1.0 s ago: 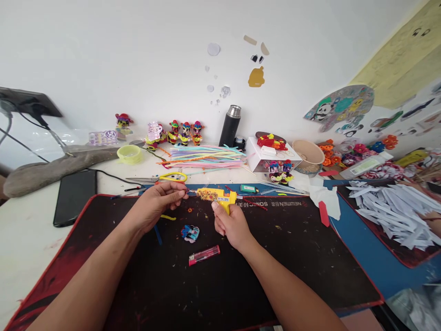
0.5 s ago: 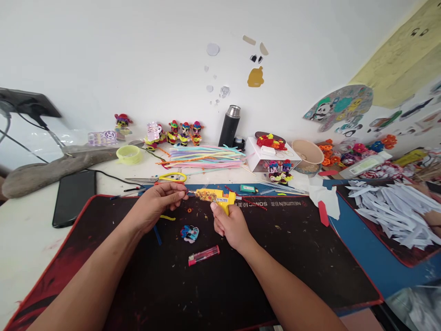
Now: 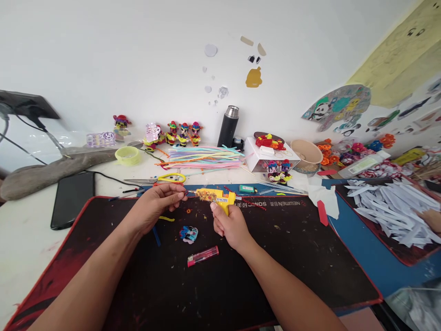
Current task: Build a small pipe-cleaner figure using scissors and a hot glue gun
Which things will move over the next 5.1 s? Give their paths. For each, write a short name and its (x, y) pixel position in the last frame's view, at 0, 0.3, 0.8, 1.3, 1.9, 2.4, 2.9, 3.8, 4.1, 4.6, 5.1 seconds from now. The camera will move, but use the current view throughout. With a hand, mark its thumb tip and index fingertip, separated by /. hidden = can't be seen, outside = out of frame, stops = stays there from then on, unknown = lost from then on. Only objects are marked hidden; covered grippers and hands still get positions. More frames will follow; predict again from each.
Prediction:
blue pipe-cleaner figure: (189, 234) (189, 234) (189, 234) (189, 234) (189, 234) (189, 234) (189, 234) (185, 240) (186, 242) (186, 235) (200, 219)
small red pipe-cleaner piece: (185, 194) (185, 194) (185, 193) (182, 191) (168, 181) (167, 181) (167, 181) (170, 182) (170, 183) (172, 184) (179, 189)
left hand: (187, 194)/(186, 192) (187, 194)/(185, 191) (187, 193)/(185, 191) (182, 190)/(180, 187) (168, 182)/(168, 179) (167, 182)/(169, 177) (166, 183)/(168, 179) (168, 184)/(171, 180) (169, 185)/(172, 181) (171, 187)/(174, 183) (179, 191)/(180, 186)
right hand: (211, 201)/(218, 219) (211, 201)/(217, 218) (211, 202)/(216, 218) (210, 203)/(212, 217) (213, 202)/(216, 198) (215, 206)/(215, 196) (194, 230)/(195, 225) (188, 243)/(192, 237) (185, 250)/(194, 240) (184, 244)/(196, 235) (201, 220)/(207, 219)

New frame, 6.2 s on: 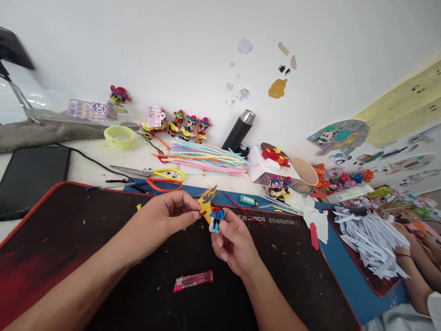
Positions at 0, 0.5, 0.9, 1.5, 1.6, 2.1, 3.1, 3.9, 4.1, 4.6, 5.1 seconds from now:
left hand: (206, 216)/(199, 214) (207, 217)/(202, 213) (206, 216)/(202, 215) (205, 217)/(202, 216) (205, 216)/(202, 215) (205, 216)/(206, 216) (206, 217)/(207, 219) (208, 217)/(207, 218) (210, 218)/(207, 217) (210, 221)/(209, 211) (209, 216)/(205, 212)

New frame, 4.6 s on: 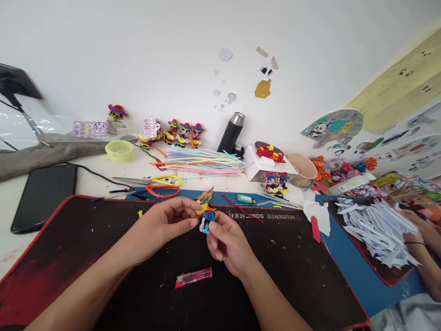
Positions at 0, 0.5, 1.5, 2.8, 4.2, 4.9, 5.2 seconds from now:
left hand: (202, 219)/(202, 211) (201, 216)/(200, 213) (200, 214)/(200, 209) (205, 217)/(197, 220) (205, 218)/(195, 226) stops
right hand: (208, 221)/(207, 224) (208, 221)/(206, 223) (208, 224)/(207, 224) (207, 224)/(207, 225) (204, 229)/(206, 227) stops

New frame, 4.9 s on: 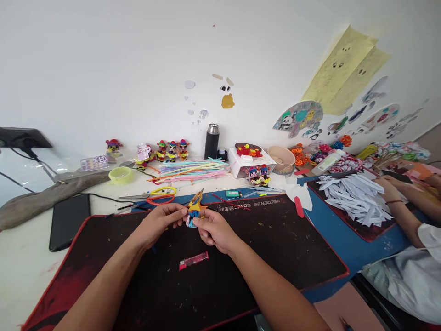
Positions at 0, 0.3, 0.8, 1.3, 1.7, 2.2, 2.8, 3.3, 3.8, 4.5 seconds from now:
left hand: (191, 212)/(187, 219) (190, 209)/(187, 218) (184, 202)/(186, 211) (183, 200)/(184, 214) (188, 210)/(186, 215) (189, 221)/(187, 215) (190, 224)/(187, 217) (190, 223)/(186, 219) (192, 231)/(190, 221) (192, 229)/(199, 211)

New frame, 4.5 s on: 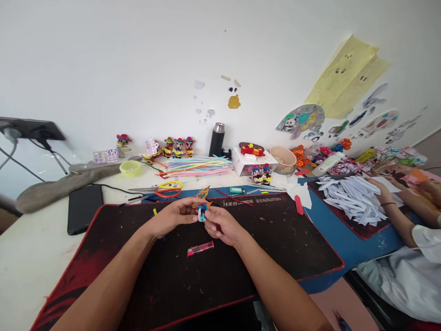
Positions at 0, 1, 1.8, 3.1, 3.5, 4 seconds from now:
left hand: (200, 218)/(206, 203) (199, 216)/(199, 207) (199, 211)/(197, 206) (202, 212)/(199, 208) stops

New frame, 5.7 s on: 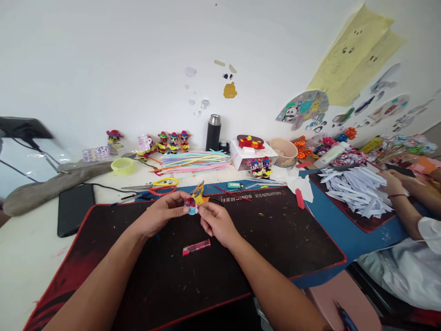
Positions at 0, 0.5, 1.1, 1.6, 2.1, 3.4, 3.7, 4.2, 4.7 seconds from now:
blue pipe-cleaner figure: (191, 206) (193, 209) (196, 207) (200, 203) (195, 204) (181, 203) (182, 204) (187, 202) (175, 193)
left hand: (192, 209)/(191, 202) (191, 210)/(194, 201) (194, 209)/(200, 201) (197, 215)/(201, 203) (199, 209)/(199, 205) (178, 205)/(187, 205) (180, 205)/(187, 207) (184, 203)/(189, 203) (172, 193)/(182, 194)
right hand: (199, 207)/(196, 213) (198, 210)/(197, 221) (197, 211)/(196, 217) (201, 205)/(201, 209) (196, 209)/(201, 211) (199, 207)/(200, 212) (199, 207)/(200, 212) (198, 201)/(200, 208) (188, 186)/(190, 193)

